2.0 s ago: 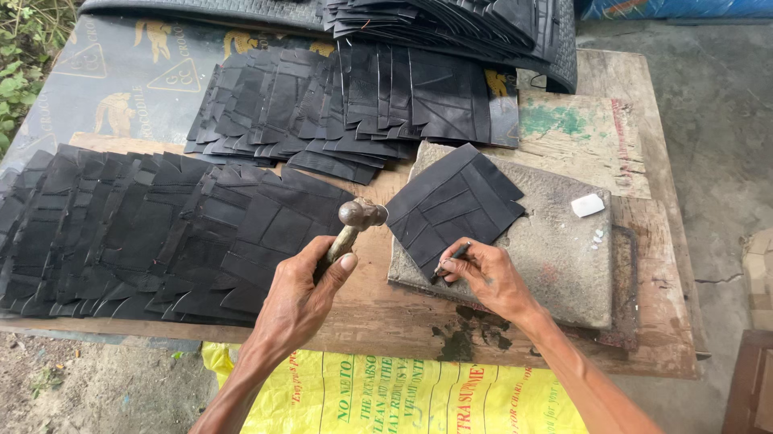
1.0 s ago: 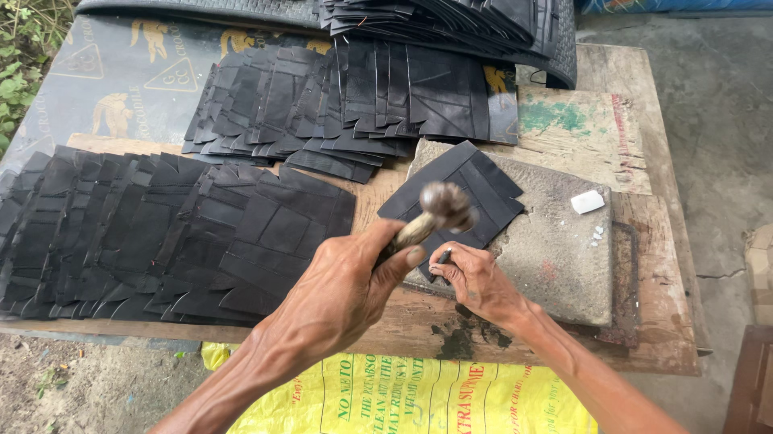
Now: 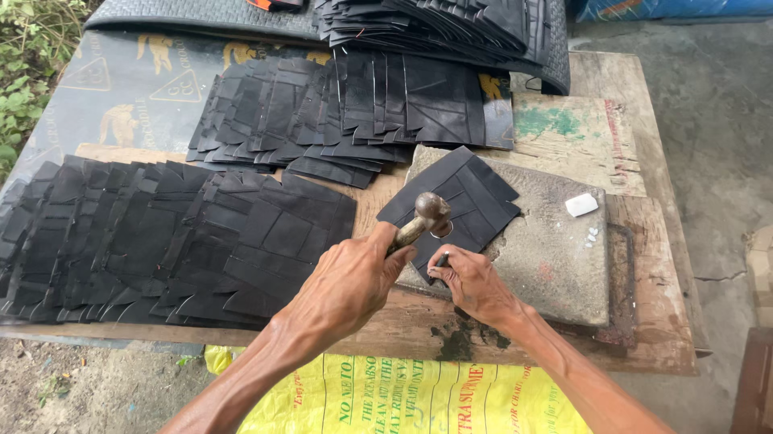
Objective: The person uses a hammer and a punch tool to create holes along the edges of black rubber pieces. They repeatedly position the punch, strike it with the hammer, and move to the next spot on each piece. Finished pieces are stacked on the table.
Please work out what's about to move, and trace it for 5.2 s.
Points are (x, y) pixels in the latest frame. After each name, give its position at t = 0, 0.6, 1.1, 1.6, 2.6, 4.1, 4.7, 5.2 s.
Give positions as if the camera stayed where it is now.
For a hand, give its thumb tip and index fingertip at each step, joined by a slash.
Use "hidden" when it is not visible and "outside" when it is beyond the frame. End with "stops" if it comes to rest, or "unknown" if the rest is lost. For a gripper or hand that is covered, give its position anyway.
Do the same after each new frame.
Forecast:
ball-peen hammer with wooden handle: (409, 233) (404, 237) (407, 239) (429, 212) (408, 241) (415, 240) (406, 237) (408, 239)
thin dark metal punch: (437, 266) (445, 263) (444, 264) (441, 263) (448, 256) (441, 260) (447, 251) (446, 251)
left hand: (406, 253)/(386, 256) (402, 257)/(392, 242) (407, 257)/(388, 261) (433, 237)/(419, 211) (402, 262)/(384, 261) (404, 257)/(390, 267) (402, 259)/(393, 242) (405, 260)/(397, 240)
right hand: (430, 273)/(434, 267) (440, 261)/(441, 263) (439, 261)/(439, 264) (435, 267)/(439, 261) (440, 256)/(444, 257) (432, 265)/(435, 264) (442, 250)/(441, 253) (441, 252)/(439, 246)

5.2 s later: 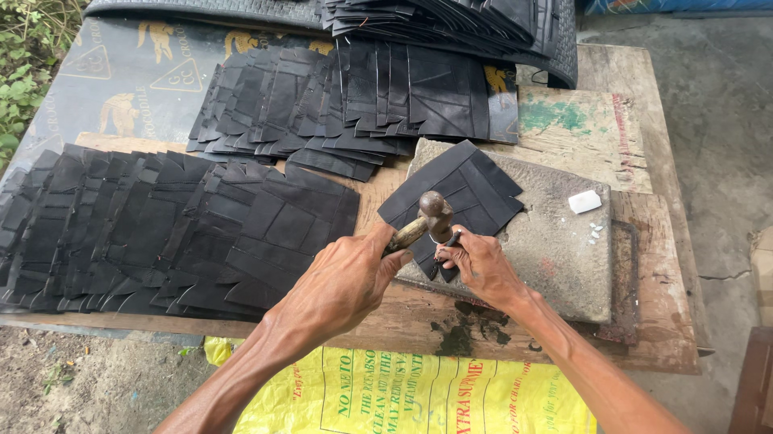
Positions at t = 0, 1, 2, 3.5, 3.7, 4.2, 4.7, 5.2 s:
ball-peen hammer with wooden handle: (409, 233) (388, 251) (396, 230) (420, 235) (418, 236) (417, 237) (446, 198) (417, 231)
thin dark metal punch: (448, 246) (461, 257) (459, 259) (458, 262) (459, 258) (459, 258) (455, 258) (458, 252)
left hand: (407, 254)/(399, 234) (382, 267)/(365, 272) (393, 253)/(373, 251) (412, 260)/(389, 266) (412, 257)/(390, 258) (406, 263)/(386, 260) (439, 239)/(424, 212) (407, 256)/(384, 261)
right hand: (443, 246)/(441, 240) (455, 257)/(454, 259) (462, 260)/(452, 263) (449, 266)/(452, 264) (453, 258)/(454, 260) (455, 256)/(454, 259) (447, 262)/(450, 262) (450, 256)/(454, 256)

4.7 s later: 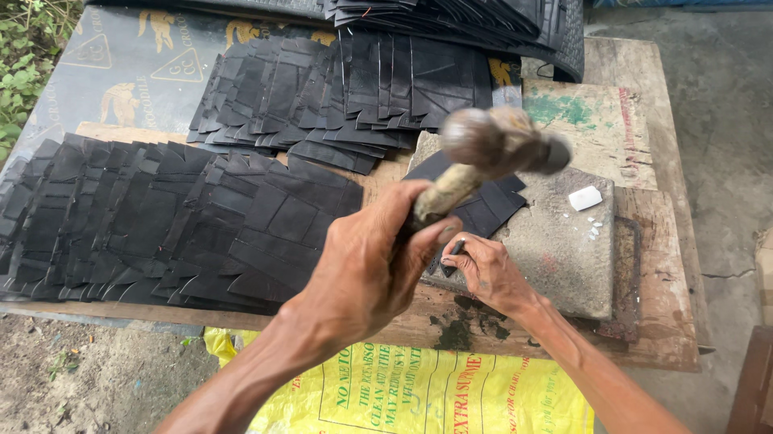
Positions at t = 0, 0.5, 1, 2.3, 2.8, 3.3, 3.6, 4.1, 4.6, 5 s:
ball-peen hammer with wooden handle: (444, 193) (416, 227) (414, 226) (422, 226) (418, 223) (441, 204) (420, 231) (381, 226) (366, 155) (366, 153)
thin dark metal punch: (454, 254) (458, 249) (460, 249) (460, 245) (462, 247) (460, 245) (457, 246) (520, 195) (498, 247) (454, 243)
black notched patchwork rubber piece: (471, 203) (471, 203) (471, 203) (471, 203) (471, 203) (471, 203) (471, 203) (438, 215) (395, 198) (390, 195)
left hand: (436, 234)/(422, 207) (405, 251)/(382, 256) (406, 249)/(383, 251) (411, 252)/(384, 256) (406, 249)/(384, 251) (437, 230)/(428, 209) (402, 262)/(389, 256) (392, 237)/(379, 243) (359, 177)/(361, 161) (356, 170)/(363, 151)
right hand: (446, 258)/(450, 258) (450, 252)/(454, 253) (455, 249)/(452, 253) (451, 246)/(452, 245) (454, 246)/(453, 248) (447, 250)/(447, 241) (443, 247)/(452, 249) (515, 188)/(516, 198) (492, 252)/(483, 250) (449, 246)/(443, 246)

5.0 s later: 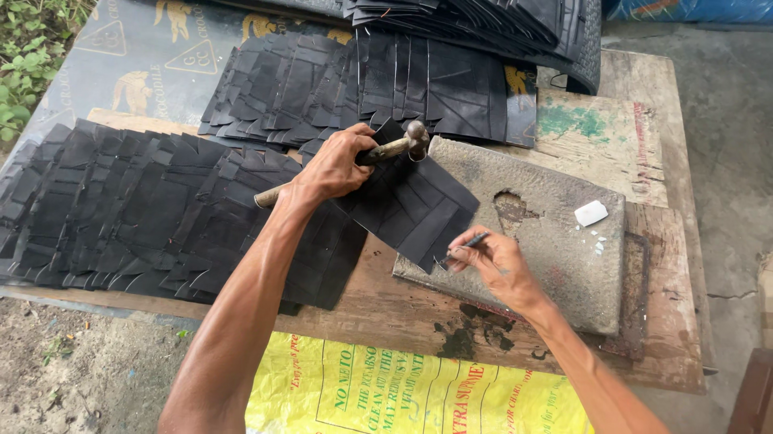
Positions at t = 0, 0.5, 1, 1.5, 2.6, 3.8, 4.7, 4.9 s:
ball-peen hammer with wooden handle: (379, 153) (372, 133) (371, 211) (377, 223) (418, 255) (422, 245) (404, 239) (413, 235)
thin dark metal punch: (464, 248) (449, 246) (445, 249) stops
left hand: (368, 170)/(376, 151) (362, 147)/(359, 142) (370, 232)/(350, 235) (374, 249)/(358, 252) (412, 280)/(400, 258) (414, 268)/(388, 272) (397, 266)/(373, 270) (410, 262)/(381, 263)
right hand: (458, 252)/(453, 251) (441, 250)/(440, 251) (439, 252)/(437, 256) (438, 257)/(436, 258) (435, 262)/(435, 262) (434, 263)/(437, 260) (440, 251)/(439, 249) (432, 256)/(433, 255)

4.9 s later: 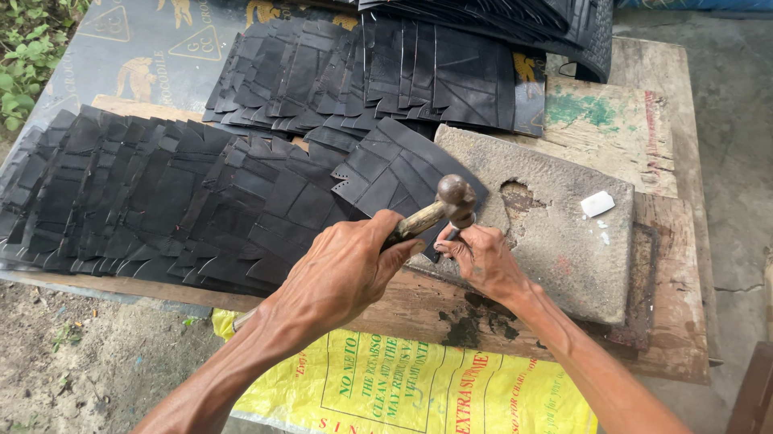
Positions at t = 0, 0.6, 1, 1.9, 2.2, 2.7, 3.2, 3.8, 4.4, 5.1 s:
ball-peen hammer with wooden handle: (420, 221) (425, 226) (420, 223) (447, 216) (424, 234) (438, 215) (406, 222) (408, 221) (441, 212) (421, 223)
thin dark metal punch: (448, 241) (448, 241) (458, 234) hidden hidden (448, 239) (460, 230) (458, 231) (449, 233) (451, 233)
left hand: (418, 247)/(388, 248) (415, 252)/(386, 254) (414, 248)/(382, 249) (444, 247)/(430, 219) (415, 245)/(386, 248) (440, 237)/(417, 235) (405, 241)/(374, 250) (403, 242)/(374, 251) (431, 236)/(402, 237) (415, 246)/(389, 252)
right hand: (438, 244)/(438, 243) (441, 243)/(445, 240) (451, 232)/(451, 233) (457, 244)/(450, 234) (442, 232)/(440, 230) (440, 242)/(438, 234) (453, 227)/(453, 226) (450, 230)/(451, 228) (443, 235)/(441, 232) (443, 234)/(447, 235)

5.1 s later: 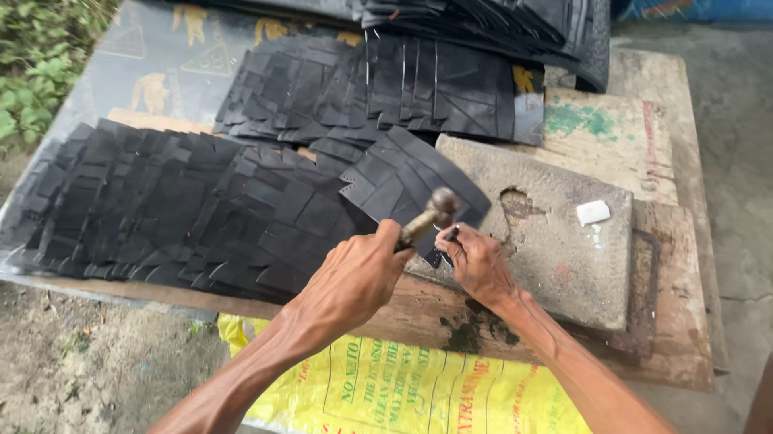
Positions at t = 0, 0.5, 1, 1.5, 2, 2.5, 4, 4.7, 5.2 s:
ball-peen hammer with wooden handle: (418, 227) (401, 239) (391, 230) (386, 222) (394, 229) (404, 231) (413, 236) (423, 230) (415, 227)
thin dark metal punch: (449, 237) (475, 237) (451, 242) (450, 245) (450, 247) (450, 248) (453, 242) (444, 249) (454, 239)
left hand: (411, 249)/(387, 255) (393, 256)/(379, 256) (384, 249)/(366, 257) (381, 244)/(355, 254) (387, 252)/(361, 257) (393, 255)/(368, 259) (404, 262)/(373, 261) (412, 249)/(384, 250) (403, 253)/(375, 256)
right hand: (441, 238)/(445, 239) (471, 232)/(465, 234) (446, 245)/(443, 247) (446, 244)/(443, 250) (446, 246)/(443, 250) (446, 249)/(441, 251) (453, 238)/(450, 247) (438, 250)/(438, 247) (448, 237)/(444, 238)

